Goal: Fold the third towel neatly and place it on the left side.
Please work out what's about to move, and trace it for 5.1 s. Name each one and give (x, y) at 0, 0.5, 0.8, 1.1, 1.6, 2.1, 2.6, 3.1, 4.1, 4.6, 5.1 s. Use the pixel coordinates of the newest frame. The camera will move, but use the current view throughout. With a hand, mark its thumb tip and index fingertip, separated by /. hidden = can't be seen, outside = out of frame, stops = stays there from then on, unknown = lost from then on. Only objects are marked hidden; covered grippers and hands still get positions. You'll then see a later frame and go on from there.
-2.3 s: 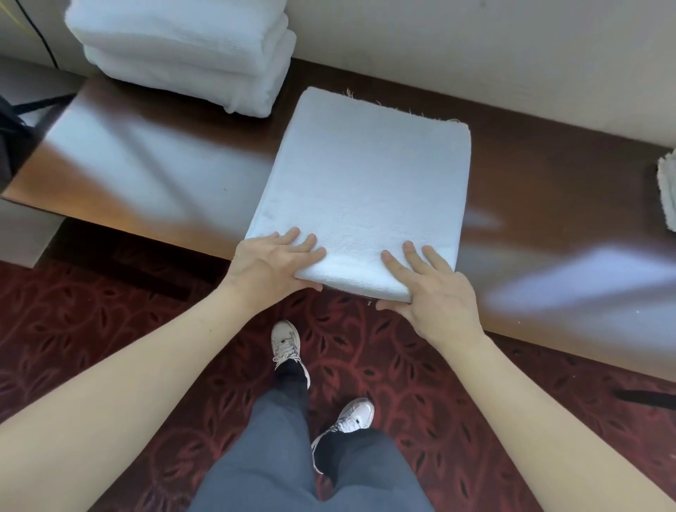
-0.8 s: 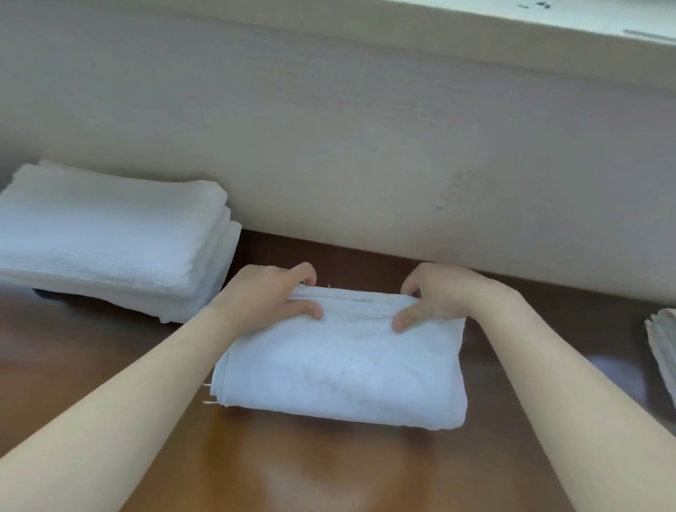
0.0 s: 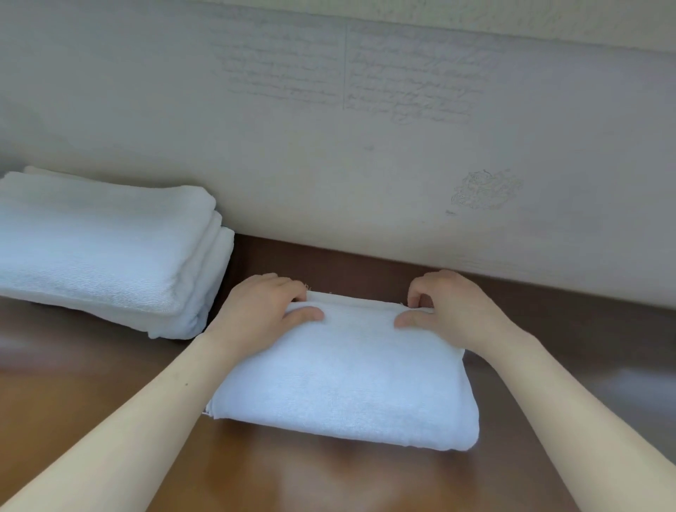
white terry towel: (346, 369) (350, 369) (354, 359) (348, 356) (353, 349) (354, 350) (356, 352) (346, 349) (354, 351) (383, 321) (193, 187)
left hand: (326, 311)/(298, 307) (318, 294)/(288, 297) (320, 286)/(290, 294) (330, 296)/(336, 285) (342, 340)/(350, 297) (318, 341)/(317, 290) (307, 330)/(304, 286) (291, 315)/(298, 280) (251, 311)/(253, 351) (101, 246)/(179, 308) outside
right hand: (392, 321)/(414, 310) (399, 290)/(424, 317) (401, 278)/(416, 298) (392, 285)/(413, 292) (353, 349)/(367, 305) (357, 354)/(373, 308) (396, 355)/(412, 310) (414, 342)/(435, 308) (456, 331)/(461, 340) (511, 240)/(494, 304) outside

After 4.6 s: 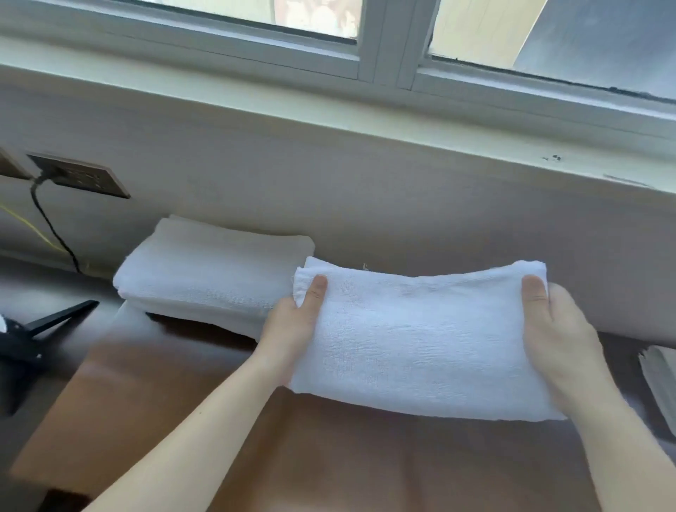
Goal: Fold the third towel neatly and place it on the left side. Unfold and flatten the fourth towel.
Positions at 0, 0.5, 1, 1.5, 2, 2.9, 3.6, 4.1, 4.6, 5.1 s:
white terry towel: (420, 341) (253, 220) (253, 276) (248, 277) (242, 268) (245, 265) (200, 236) stops
left hand: (324, 272)/(328, 314) (49, 88)/(114, 161) (167, 210)/(156, 239) (175, 208)/(160, 238) (172, 205)/(155, 195) (213, 232)/(212, 212) (400, 345)/(395, 294) outside outside outside
right hand: (538, 276)/(525, 309) (351, 122)/(354, 166) (305, 224)/(323, 247) (304, 227)/(321, 251) (296, 218)/(325, 226) (260, 234)/(279, 223) (427, 345)/(444, 309) outside outside outside

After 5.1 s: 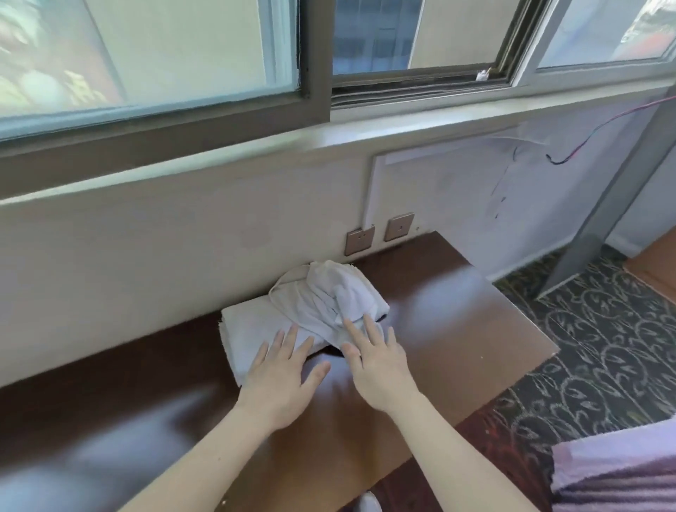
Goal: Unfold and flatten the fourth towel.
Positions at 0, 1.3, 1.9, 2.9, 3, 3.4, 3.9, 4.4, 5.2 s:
white terry towel: (331, 298) (254, 325) outside outside outside outside outside outside outside
left hand: (324, 361)/(309, 329) (268, 363)/(223, 331) outside outside outside outside outside outside outside
right hand: (346, 342)/(346, 315) (235, 331)/(216, 304) outside outside outside outside outside outside outside

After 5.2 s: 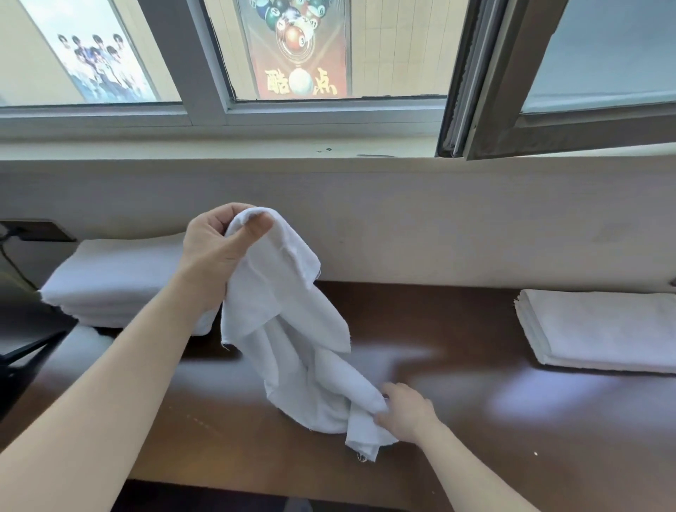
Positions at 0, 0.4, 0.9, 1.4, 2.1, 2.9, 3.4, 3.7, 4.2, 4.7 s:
white terry towel: (296, 338) (315, 354) (369, 389) (374, 379) (369, 362) (371, 375) (371, 377) (367, 375) (363, 371) (359, 367)
left hand: (271, 211)/(265, 220) (186, 234)/(190, 247) (214, 325)/(216, 333) (318, 357)/(305, 330) (313, 362)/(308, 334) (274, 362)/(264, 359) (259, 387)/(251, 357) (254, 378)/(245, 352) (261, 326)/(243, 309) (292, 320)/(284, 298)
right hand: (378, 413)/(382, 405) (461, 384)/(459, 394) (507, 338)/(506, 333) (431, 376)/(446, 353) (439, 369)/(457, 346) (421, 350)/(434, 331) (416, 339)/(427, 320) (415, 340)/(427, 318) (413, 351)/(426, 331) (421, 325)/(437, 308)

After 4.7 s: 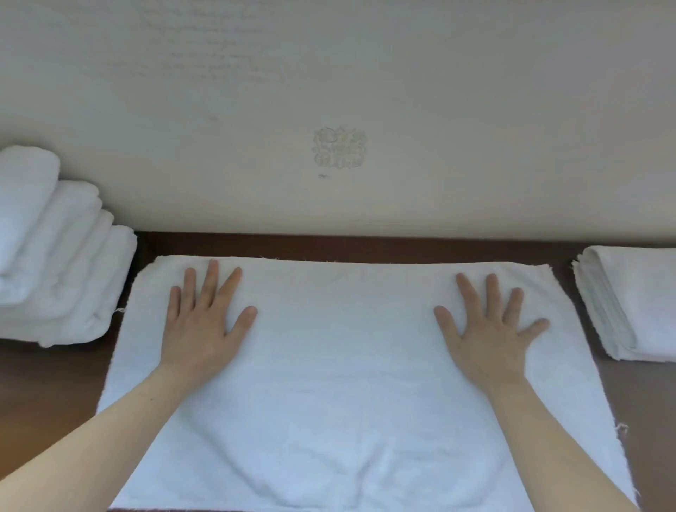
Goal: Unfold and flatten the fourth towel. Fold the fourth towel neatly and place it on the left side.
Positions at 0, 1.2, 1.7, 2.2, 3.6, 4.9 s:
white terry towel: (354, 375) (342, 370) (345, 380) (360, 382) (408, 387) (380, 412)
left hand: (246, 306)/(232, 268) (218, 397)/(214, 356) (213, 395)/(204, 349) (164, 416)/(149, 376) (592, 353)/(583, 310) (528, 321)/(498, 305)
right hand: (446, 307)/(467, 277) (498, 399)/(518, 358) (482, 389)/(508, 352) (535, 401)/(551, 365) (622, 422)/(624, 428) (603, 469)/(661, 506)

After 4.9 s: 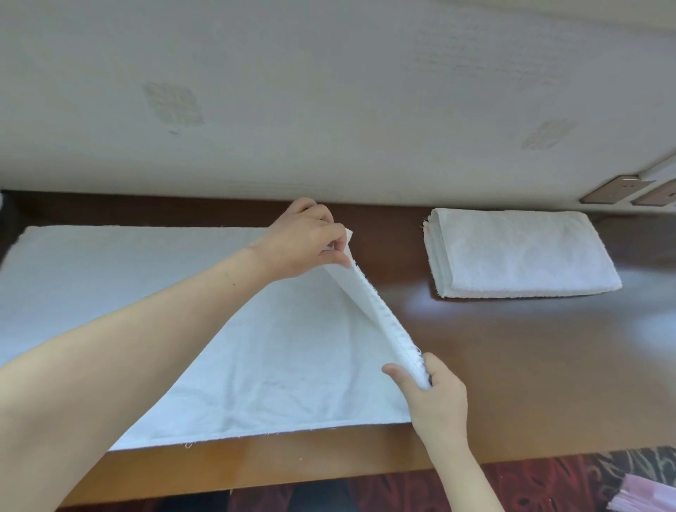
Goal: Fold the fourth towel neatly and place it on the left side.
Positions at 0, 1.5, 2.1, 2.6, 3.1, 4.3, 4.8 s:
white terry towel: (211, 333) (63, 327) (78, 327) (108, 330) (101, 324) (176, 329) (212, 325)
left hand: (350, 259)/(331, 248) (36, 248)/(9, 222) (46, 261)/(60, 236) (63, 271)/(53, 233) (59, 307)/(56, 263) (135, 371)/(127, 324) (144, 415)/(152, 358)
right hand: (384, 365)/(425, 389) outside (94, 284)/(108, 286) (158, 254)/(190, 226) (120, 274)/(152, 239) (198, 358)/(222, 316) (251, 394)/(265, 348)

